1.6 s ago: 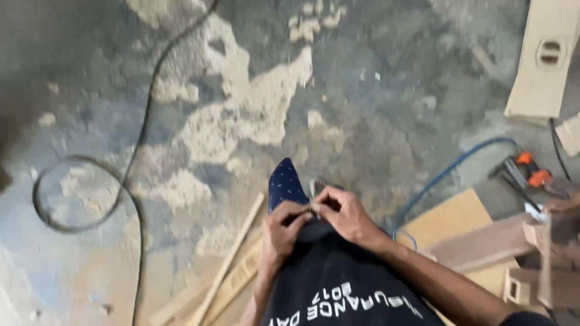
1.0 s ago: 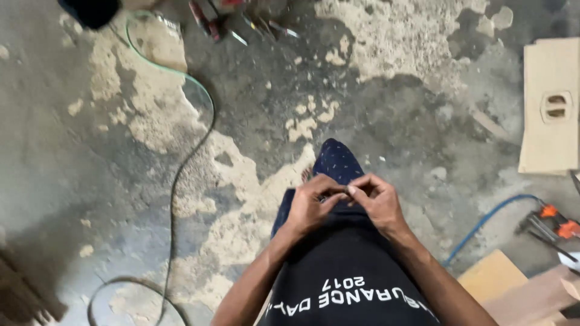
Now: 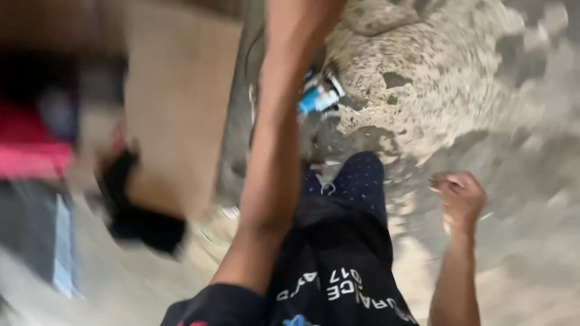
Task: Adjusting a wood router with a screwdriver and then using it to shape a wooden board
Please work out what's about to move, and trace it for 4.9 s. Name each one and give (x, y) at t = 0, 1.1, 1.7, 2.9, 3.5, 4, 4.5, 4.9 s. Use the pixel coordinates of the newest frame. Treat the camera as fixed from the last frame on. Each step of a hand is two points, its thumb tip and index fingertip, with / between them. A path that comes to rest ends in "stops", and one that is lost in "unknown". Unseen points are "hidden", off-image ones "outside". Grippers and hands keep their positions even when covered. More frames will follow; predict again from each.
blue and silver wood router: (319, 94) (319, 94) (310, 87) (311, 92) (314, 86) (318, 85) stops
small black wing screw: hidden (302, 132) (310, 103) (322, 107) (327, 84) stops
right hand: (435, 181)/(440, 181) (304, 134)/(303, 137) (309, 105)/(309, 104) (322, 109)/(321, 111) (325, 86)/(325, 87) stops

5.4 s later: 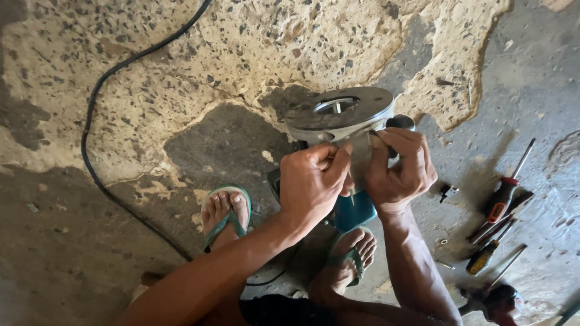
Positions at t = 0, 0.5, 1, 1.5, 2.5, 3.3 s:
blue and silver wood router: (349, 149) (345, 143) (348, 140) stops
left hand: (348, 152)/(352, 172) (349, 158)/(353, 167) (352, 166)/(348, 167) (355, 160)/(357, 166) (345, 148)/(350, 158) (348, 149)/(350, 160)
right hand: (379, 131)/(381, 136) (383, 134)/(385, 138) (386, 143)/(389, 142) (387, 143)/(399, 136) (377, 125)/(378, 127) (381, 129)/(381, 132)

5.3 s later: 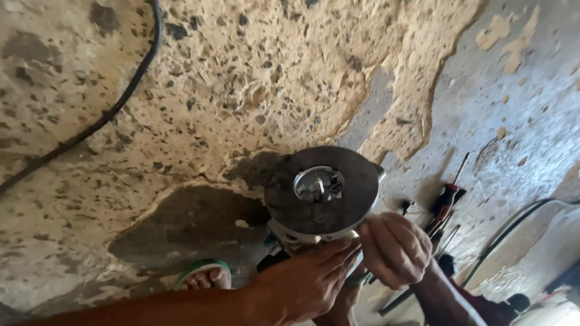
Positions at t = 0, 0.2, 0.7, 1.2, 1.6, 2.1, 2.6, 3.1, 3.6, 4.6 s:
left hand: (333, 286)/(352, 256) (332, 285)/(349, 255) (335, 290)/(346, 270) (336, 291)/(346, 278) (331, 285)/(337, 273) (337, 289)/(341, 275) (337, 295)/(347, 273) (341, 297)/(348, 267) (332, 297)/(347, 272) (334, 291)/(346, 261)
right hand: (364, 224)/(365, 232) (358, 230)/(367, 230) (360, 223)/(368, 223) (363, 222)/(370, 221) (364, 216)/(370, 226) (364, 216)/(369, 221) (367, 221)/(377, 219) (369, 225)/(366, 225) (355, 228)/(380, 208) (356, 219)/(370, 209)

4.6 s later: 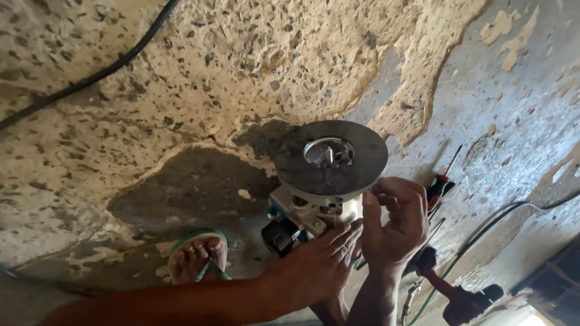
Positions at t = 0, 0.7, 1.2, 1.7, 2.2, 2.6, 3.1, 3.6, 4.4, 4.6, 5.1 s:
blue and silver wood router: (324, 196) (324, 193) (323, 195) (317, 194) (317, 195) (315, 196) (313, 197) (314, 196) (311, 191) (320, 189) (322, 184)
left hand: (339, 265)/(351, 238) (339, 266)/(351, 240) (331, 272)/(344, 258) (332, 253)/(349, 226) (332, 259)/(352, 231) (333, 256)/(354, 229) (332, 255)/(353, 228) (333, 254)/(356, 225) (345, 252)/(359, 230) (369, 254)/(374, 239) (332, 266)/(332, 261)
right hand: (368, 194)/(383, 184) (355, 205)/(382, 176) (344, 205)/(374, 178) (375, 198)/(383, 195) (372, 204)/(384, 194) (379, 203)/(389, 193) (369, 196)/(390, 191) (380, 196)/(375, 201) (380, 185)/(364, 197) (382, 188)/(393, 188) (392, 192)/(386, 207)

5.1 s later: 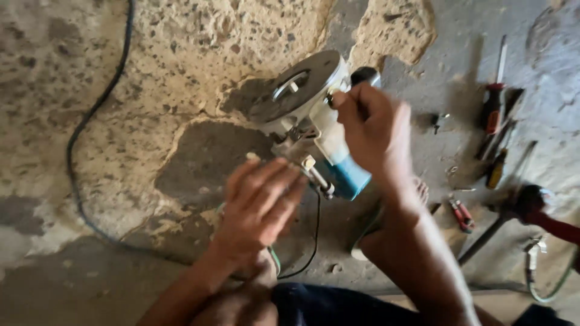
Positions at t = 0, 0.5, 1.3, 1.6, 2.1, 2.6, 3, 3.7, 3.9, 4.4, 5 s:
blue and silver wood router: (319, 127) (319, 127) (312, 132) (313, 130) (315, 131) (321, 129) (333, 130) stops
left hand: (302, 187)/(302, 183) (225, 202)/(225, 191) (273, 187)/(269, 173) (271, 188)/(275, 171) (279, 181)/(280, 162) (278, 179)/(280, 162) (274, 178)/(279, 159) (279, 173)/(282, 158) (278, 175)/(282, 162) (280, 179)/(282, 164) (284, 185)/(277, 164)
right hand: (338, 96)/(347, 116) (498, 158)/(508, 144) (329, 96)/(334, 93) (330, 99)/(342, 97) (328, 106)/(338, 110) (330, 99)/(338, 108) (349, 92)/(345, 110) (365, 82)/(348, 111) (351, 85)/(344, 106) (357, 94)/(353, 109) (437, 189)/(432, 207)

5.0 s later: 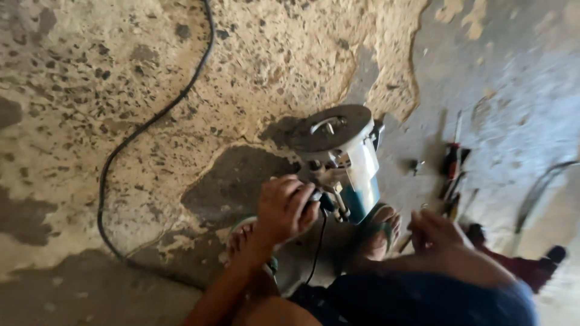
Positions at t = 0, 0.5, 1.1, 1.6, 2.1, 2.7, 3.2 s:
blue and silver wood router: (343, 163) (345, 167) (362, 172) (317, 164) (348, 175) (565, 290) outside
left hand: (315, 202)/(312, 183) (318, 211)/(308, 197) (329, 213)/(305, 194) (301, 215)/(290, 189) (310, 205)/(277, 198) (528, 227)/(461, 263) outside
right hand: (418, 218)/(414, 233) (410, 167)/(413, 166) (395, 145)/(408, 127) (457, 185)/(464, 183) (381, 127)/(379, 125) outside outside

